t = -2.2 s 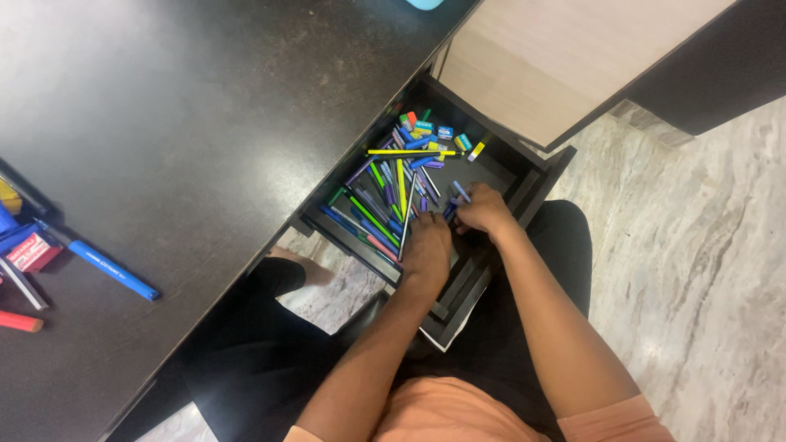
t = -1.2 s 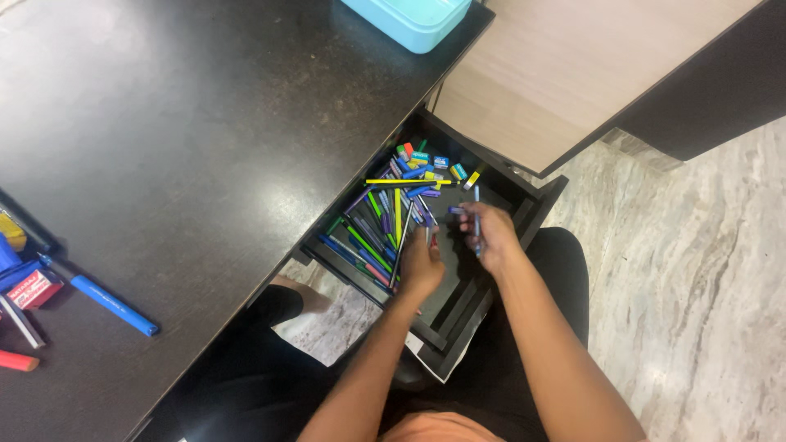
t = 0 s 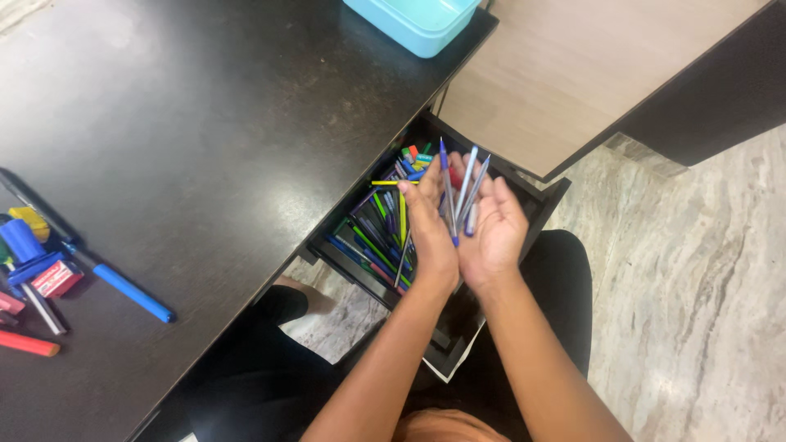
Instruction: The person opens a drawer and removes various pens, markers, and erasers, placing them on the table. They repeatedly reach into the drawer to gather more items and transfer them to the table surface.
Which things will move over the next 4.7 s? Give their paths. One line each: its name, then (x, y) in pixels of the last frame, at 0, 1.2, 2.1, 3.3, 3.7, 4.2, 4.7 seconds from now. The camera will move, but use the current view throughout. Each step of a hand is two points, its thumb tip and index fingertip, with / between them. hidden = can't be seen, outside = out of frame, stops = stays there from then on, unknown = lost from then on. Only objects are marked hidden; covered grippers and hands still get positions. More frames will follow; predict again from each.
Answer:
small bunch of blue and clear pens: (462, 194) (200, 115) (31, 209) (43, 225) (43, 231) stops
blue pen with dark grip: (123, 286) (123, 286) (123, 286) hidden (142, 260) (112, 263) (121, 265)
left hand: (401, 184)/(440, 156) (46, 147)/(131, 76) outside outside outside outside outside
right hand: (501, 178)/(464, 156) (221, 72)/(149, 64) outside outside (106, 229)/(97, 182) (64, 225)/(62, 191) (66, 181)/(69, 162)

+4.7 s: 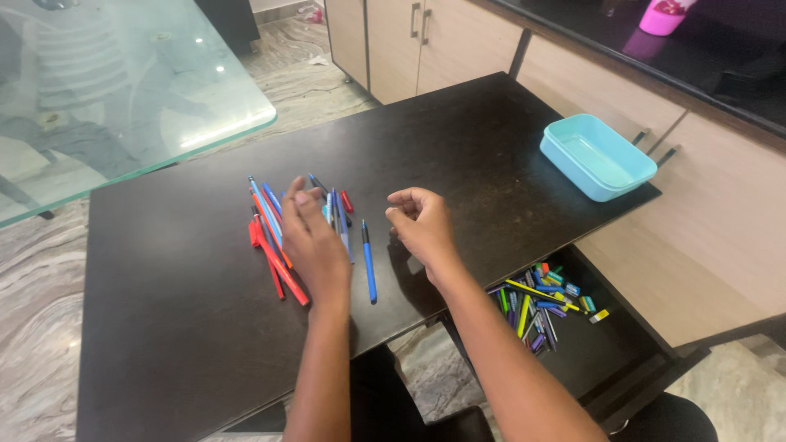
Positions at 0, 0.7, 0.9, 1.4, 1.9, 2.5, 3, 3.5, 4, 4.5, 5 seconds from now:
bunch of pink, blue and yellow pens: (518, 313) (518, 313) (518, 313) (518, 313) (518, 313) (539, 324) (547, 331) (553, 333) (538, 334) (541, 325) (557, 321)
left hand: (300, 195)/(301, 180) (446, 202)/(453, 191) (500, 219)/(511, 220) (568, 261)/(577, 265) (549, 287)/(551, 288) (533, 302)/(529, 297) (531, 323)/(530, 297) (519, 321)/(521, 300) (503, 306)/(507, 292) (501, 304)/(507, 292) (500, 295)/(510, 291)
right hand: (389, 210)/(389, 200) (475, 207)/(469, 204) (528, 214)/(518, 212) (598, 258)/(587, 256) (584, 302)/(575, 299) (556, 326)/(560, 315) (557, 341)/(554, 326) (569, 331)/(572, 319) (524, 341)/(532, 327) (524, 360)/(529, 330) (509, 359)/(511, 340)

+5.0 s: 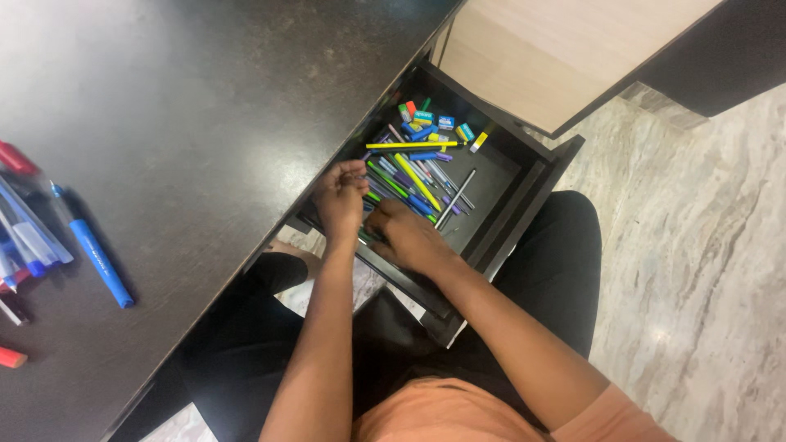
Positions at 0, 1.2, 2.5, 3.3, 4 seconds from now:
left hand: (350, 175)/(361, 164) (354, 178)/(364, 168) (406, 203)/(387, 188) (398, 179)/(397, 175) (386, 161)/(390, 163)
right hand: (373, 250)/(370, 227) (406, 212)/(408, 191) (435, 201)/(443, 183) (411, 191)/(410, 187) (410, 182)/(413, 171)

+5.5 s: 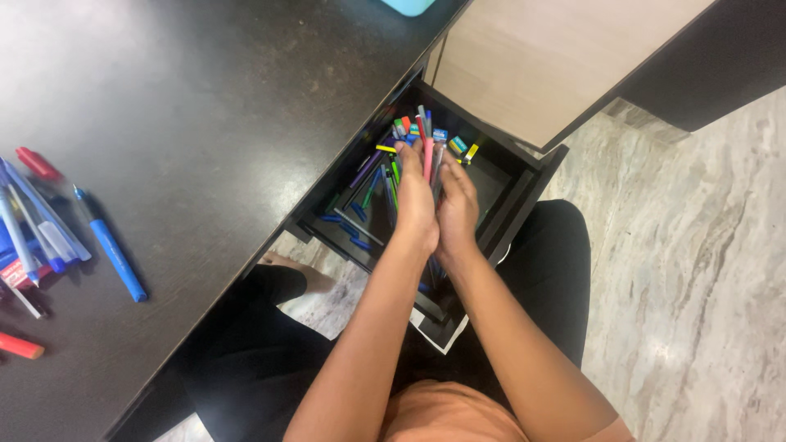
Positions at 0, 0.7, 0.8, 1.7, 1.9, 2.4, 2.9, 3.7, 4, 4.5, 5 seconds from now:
bunch of pink, blue and yellow pens: (431, 166) (441, 129) (445, 130) (257, 19) (122, 35) outside outside outside (19, 183) stops
left hand: (400, 145)/(427, 136) (394, 96)/(444, 88) (401, 97)/(452, 89) outside outside outside outside outside outside outside (7, 64)/(118, 25)
right hand: (445, 166)/(433, 146) (460, 127)/(445, 100) (463, 130)/(448, 102) outside outside outside outside outside outside (20, 58)/outside (221, 25)/(195, 4)

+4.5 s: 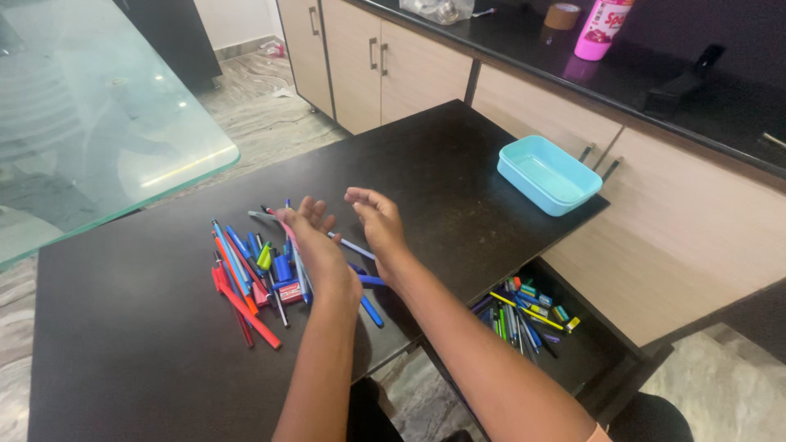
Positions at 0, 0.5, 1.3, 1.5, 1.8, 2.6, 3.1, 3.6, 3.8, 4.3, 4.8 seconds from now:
bunch of green, gray and blue pens and pencils: (513, 329) (513, 329) (513, 329) (513, 329) (544, 340) (536, 337) (534, 338) stops
left hand: (281, 213)/(310, 198) (387, 216)/(414, 201) (536, 281)/(550, 275) (527, 292)/(536, 289) (518, 312)/(514, 303) (519, 341)/(506, 313) (521, 347)/(509, 313) (505, 332)/(498, 310) (509, 330)/(498, 311) (507, 325)/(500, 318) (512, 326)/(510, 328)
right hand: (359, 205)/(347, 192) (474, 215)/(459, 201) (593, 307)/(579, 293) (580, 320)/(569, 309) (554, 333)/(552, 318) (539, 355)/(548, 331) (527, 364)/(543, 332) (541, 356)/(558, 332) (541, 353)/(555, 337) (536, 345)/(535, 340) (528, 346)/(522, 346)

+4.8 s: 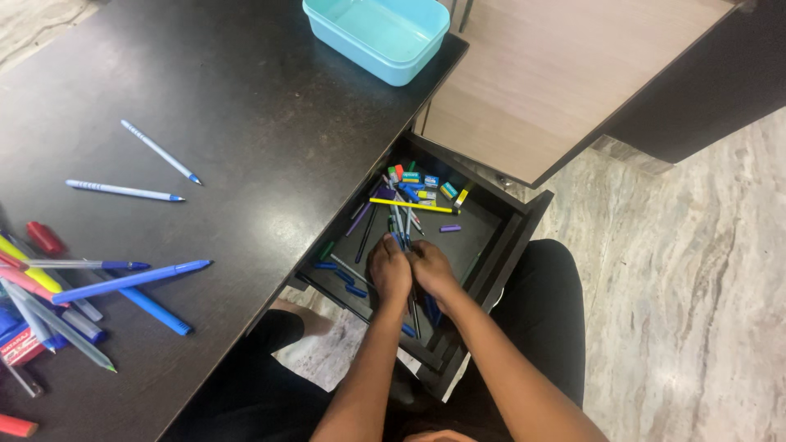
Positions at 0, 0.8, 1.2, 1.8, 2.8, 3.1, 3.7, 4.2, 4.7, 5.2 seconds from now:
bunch of green, gray and blue pens and pencils: (407, 252) (413, 235) (417, 236) (434, 220) (288, 145) outside outside outside outside outside
left hand: (387, 236)/(391, 234) (399, 233)/(413, 229) (393, 228)/(415, 211) (403, 211)/(431, 186) (222, 132)/(292, 71) outside/(21, 48) outside outside outside outside/(39, 133)
right hand: (408, 252)/(405, 251) (416, 237)/(411, 230) (432, 227)/(422, 210) (453, 215)/(440, 189) (351, 107)/(312, 69) (98, 80)/(64, 62) outside outside (30, 130)/(14, 131) (130, 114)/(97, 110)

